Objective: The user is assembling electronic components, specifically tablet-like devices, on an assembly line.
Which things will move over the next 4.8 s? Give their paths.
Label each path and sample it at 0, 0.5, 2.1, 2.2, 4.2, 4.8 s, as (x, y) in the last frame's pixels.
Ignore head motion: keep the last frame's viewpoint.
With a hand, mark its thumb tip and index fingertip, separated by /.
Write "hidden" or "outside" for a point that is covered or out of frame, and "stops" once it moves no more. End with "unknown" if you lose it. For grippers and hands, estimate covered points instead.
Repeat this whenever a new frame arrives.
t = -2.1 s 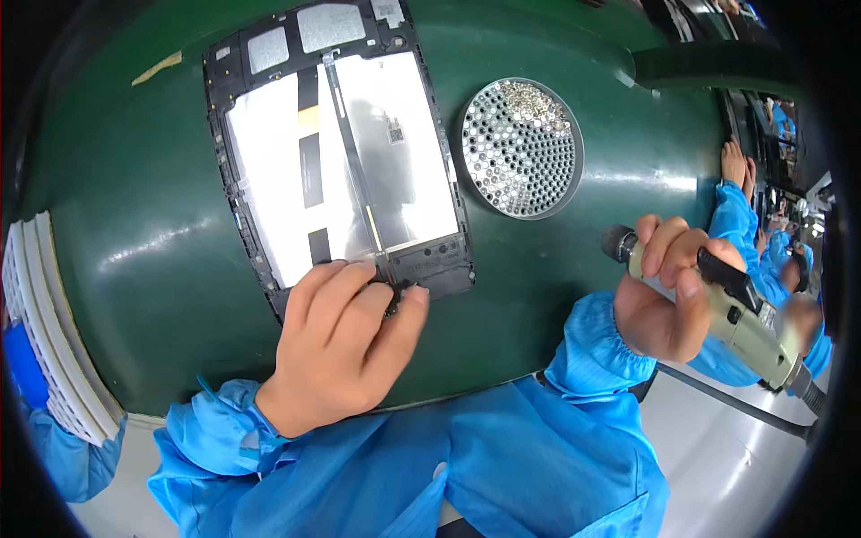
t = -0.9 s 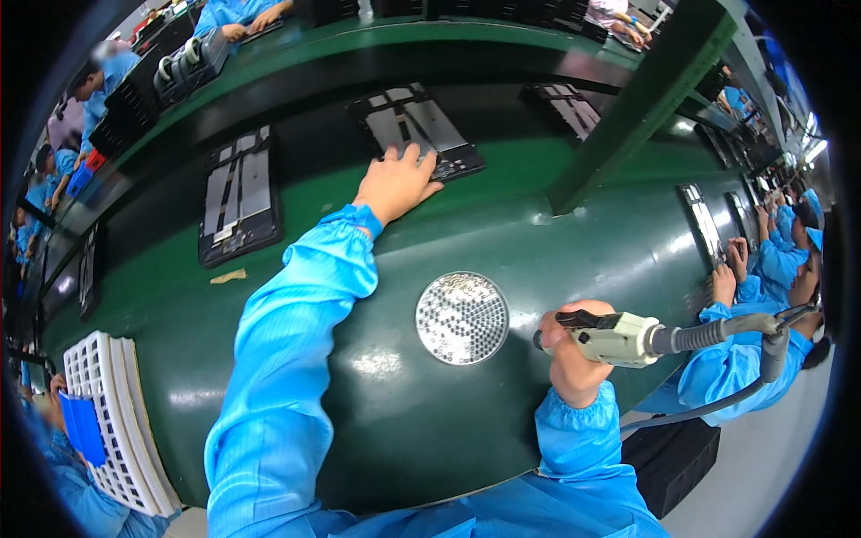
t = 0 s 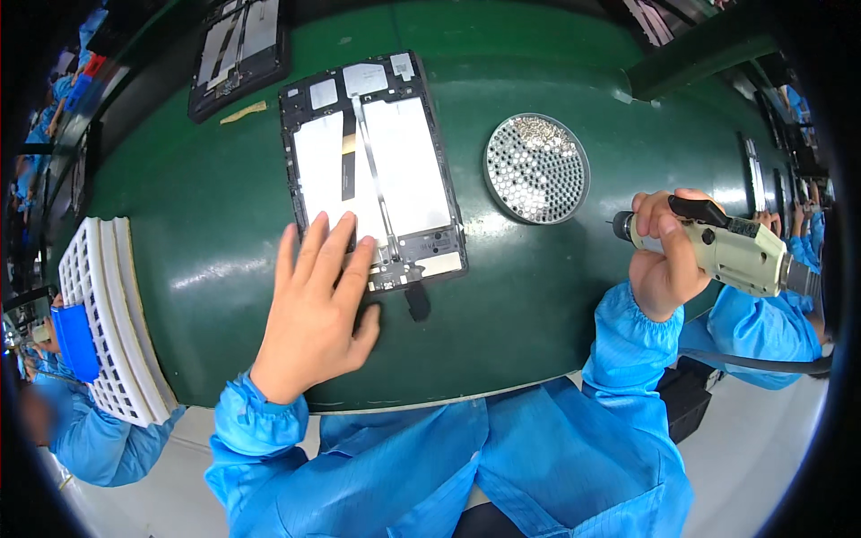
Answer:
open tablet chassis: (371, 175) (373, 176) (379, 155) (379, 154) (387, 171) (385, 163)
pale green electric screwdriver: (720, 247) (716, 243) (689, 212) (683, 210) (584, 264) (658, 242)
left hand: (339, 298)/(367, 241) (414, 321)/(432, 296) (427, 293)/(428, 263) (425, 295)/(430, 262) (452, 291)/(468, 263) (450, 288)/(467, 261)
right hand: (666, 220)/(684, 187) (663, 218)/(678, 185) (629, 215)/(652, 164) (624, 213)/(647, 162) (524, 289)/(545, 234) (618, 266)/(631, 198)

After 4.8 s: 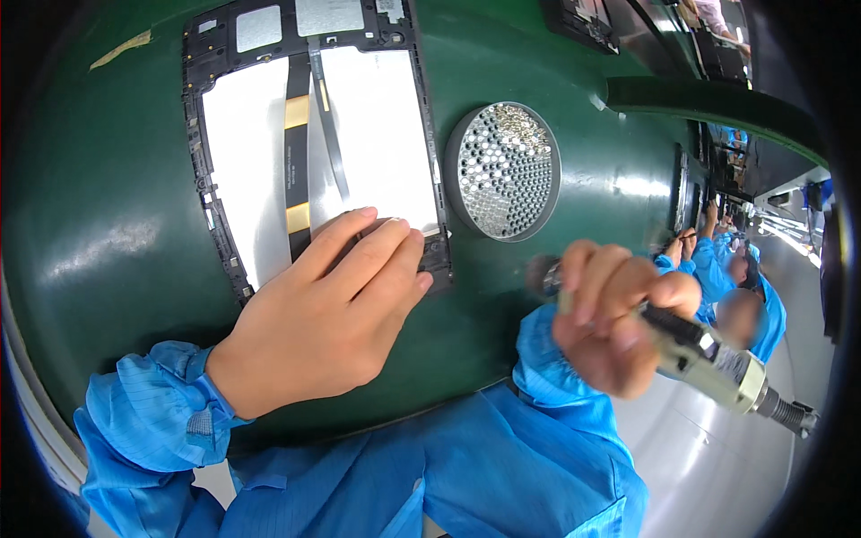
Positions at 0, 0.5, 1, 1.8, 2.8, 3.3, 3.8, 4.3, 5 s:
open tablet chassis: (316, 139) (326, 132) (309, 127) (301, 139) (276, 153) (332, 158) (395, 149) (374, 144) (391, 173)
pale green electric screwdriver: (679, 343) (680, 298) (672, 297) (620, 443) (634, 402) (698, 290) (688, 289) (688, 285) (689, 275)
left hand: (383, 307)/(407, 276) (375, 312)/(406, 281) (369, 314)/(399, 282) (366, 316)/(373, 301) (385, 313)/(387, 286) (376, 308)/(385, 292) (375, 310)/(380, 298) (374, 314)/(377, 303) (331, 339)/(337, 321)
right hand: (624, 343)/(668, 291) (614, 280)/(654, 234) (600, 279)/(641, 236) (525, 445)/(581, 398) (516, 383)/(574, 338) (650, 259)/(679, 220) (647, 262)/(679, 225) (647, 260)/(676, 224) (652, 248)/(675, 214)

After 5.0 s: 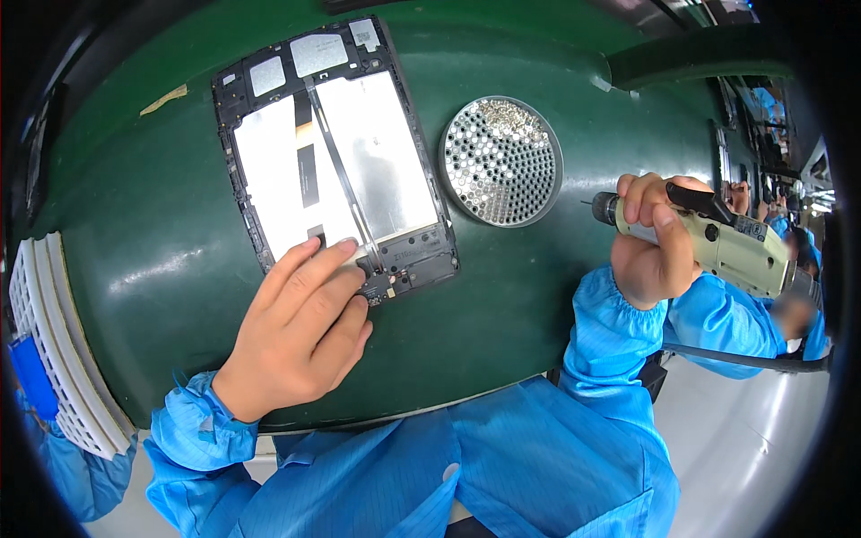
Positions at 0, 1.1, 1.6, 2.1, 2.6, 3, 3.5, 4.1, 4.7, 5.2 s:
open tablet chassis: (334, 161) (152, 39) (122, 30) (122, 30) (122, 30) (122, 30) (122, 30) (122, 30) hidden hidden
open tablet chassis: outside outside outside outside (295, 190) (309, 181) (313, 179) (330, 158) (327, 163) (334, 161)
pale green electric screwdriver: (710, 239) (696, 228) (662, 198) (673, 193) (699, 215) (706, 218) (708, 220) (720, 201) (666, 180) (667, 183)
left hand: (353, 326)/(354, 306) (201, 148)/(212, 103) (327, 32)/outside outside (291, 309)/(302, 273) (380, 335)/(389, 299) (385, 320)/(392, 304) (387, 305)/(427, 280) (401, 294)/(440, 271) (401, 292)/(438, 269)
right hand: (664, 215)/(682, 174) (645, 203)/(668, 178) (617, 180)/(641, 166) (623, 177)/(653, 155) (648, 183)/(668, 164) (656, 187)/(668, 159) (662, 190)/(672, 159) (680, 189)/(675, 120) (601, 178)/(626, 121) (591, 177)/(619, 123)

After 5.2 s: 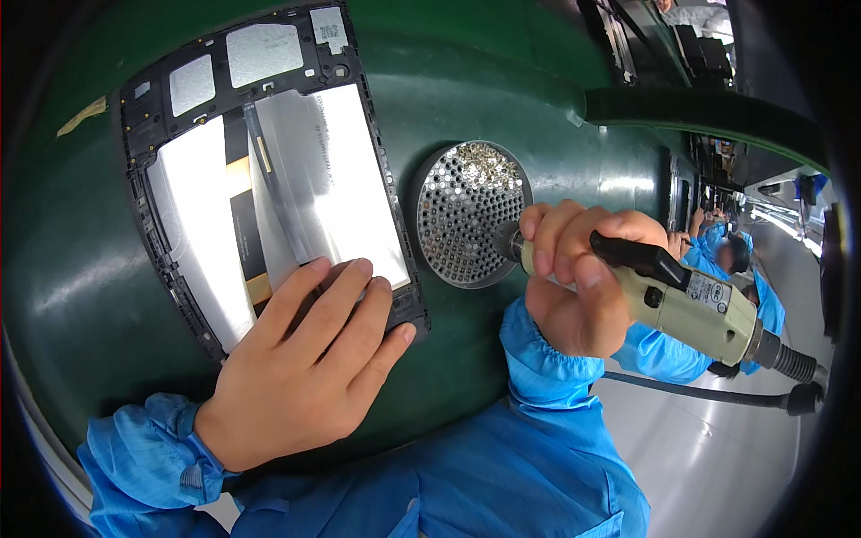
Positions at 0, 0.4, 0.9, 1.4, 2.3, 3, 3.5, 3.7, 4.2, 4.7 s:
pale green electric screwdriver: (659, 293) (657, 289) (667, 417) (609, 444) (651, 382) (647, 310) (661, 432) (572, 498) (540, 506) (539, 510)
left hand: (359, 354)/(399, 331) (360, 353)/(400, 327) (359, 350)/(393, 320) (368, 361)/(392, 324) (361, 356)/(393, 326) (360, 350)/(395, 326) (360, 364)/(361, 344) (355, 365)/(358, 350) stops
right hand: (584, 271)/(625, 217) (581, 261)/(618, 209) (617, 415)/(675, 363) (533, 437)/(577, 398) (604, 378)/(652, 322) (580, 287)/(624, 231) (622, 427)/(685, 379) (494, 485)/(555, 456) (443, 477)/(494, 463) (427, 473)/(469, 466)

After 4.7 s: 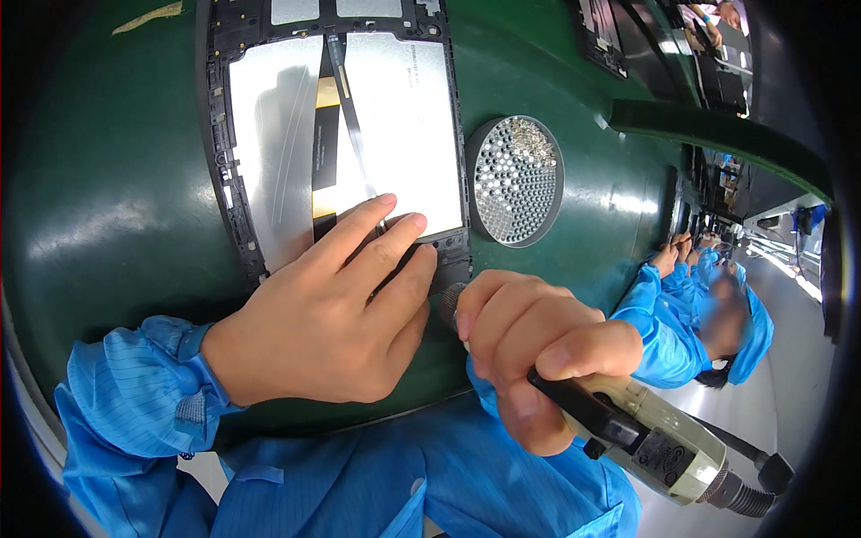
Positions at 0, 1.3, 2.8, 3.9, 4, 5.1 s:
open tablet chassis: (339, 130) (331, 133) (329, 119) outside stops
open tablet chassis: hidden (610, 59) (610, 59) outside outside (343, 175)
pale green electric screwdriver: (616, 414) (676, 327) (683, 269) (644, 243) (643, 242) (678, 262)
left hand: (395, 313)/(395, 296) (372, 321)/(382, 294) (333, 290)/(364, 244) outside outside (363, 327)/(393, 287)
right hand: (492, 398)/(558, 365) (627, 315)/(669, 269) (652, 239)/(669, 215) (615, 219)/(635, 205) (613, 217)/(633, 203) (643, 229)/(656, 209)

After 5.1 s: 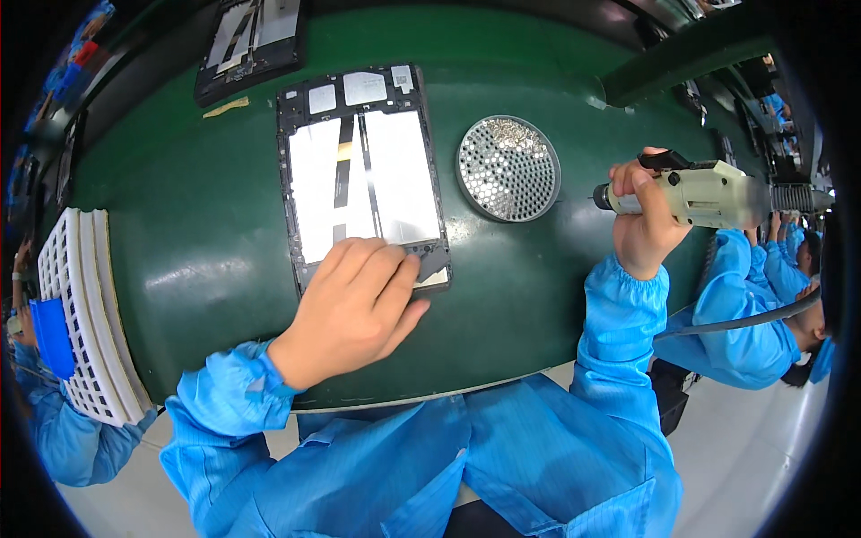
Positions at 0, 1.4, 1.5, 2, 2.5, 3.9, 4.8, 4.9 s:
pale green electric screwdriver: (693, 195) (693, 209) (684, 208) (625, 174) (617, 169) (557, 231) stops
left hand: (402, 304)/(414, 261) (412, 298)/(428, 275) (413, 291)/(432, 266) (418, 300)/(437, 273) (424, 279)/(444, 256) (433, 272)/(446, 251) stops
right hand: (642, 174)/(650, 151) (652, 194)/(661, 150) (637, 198)/(653, 146) (570, 177)/(598, 128) (568, 173)/(592, 127) (499, 264)/(514, 203) (504, 259)/(522, 197) (503, 259)/(521, 197)

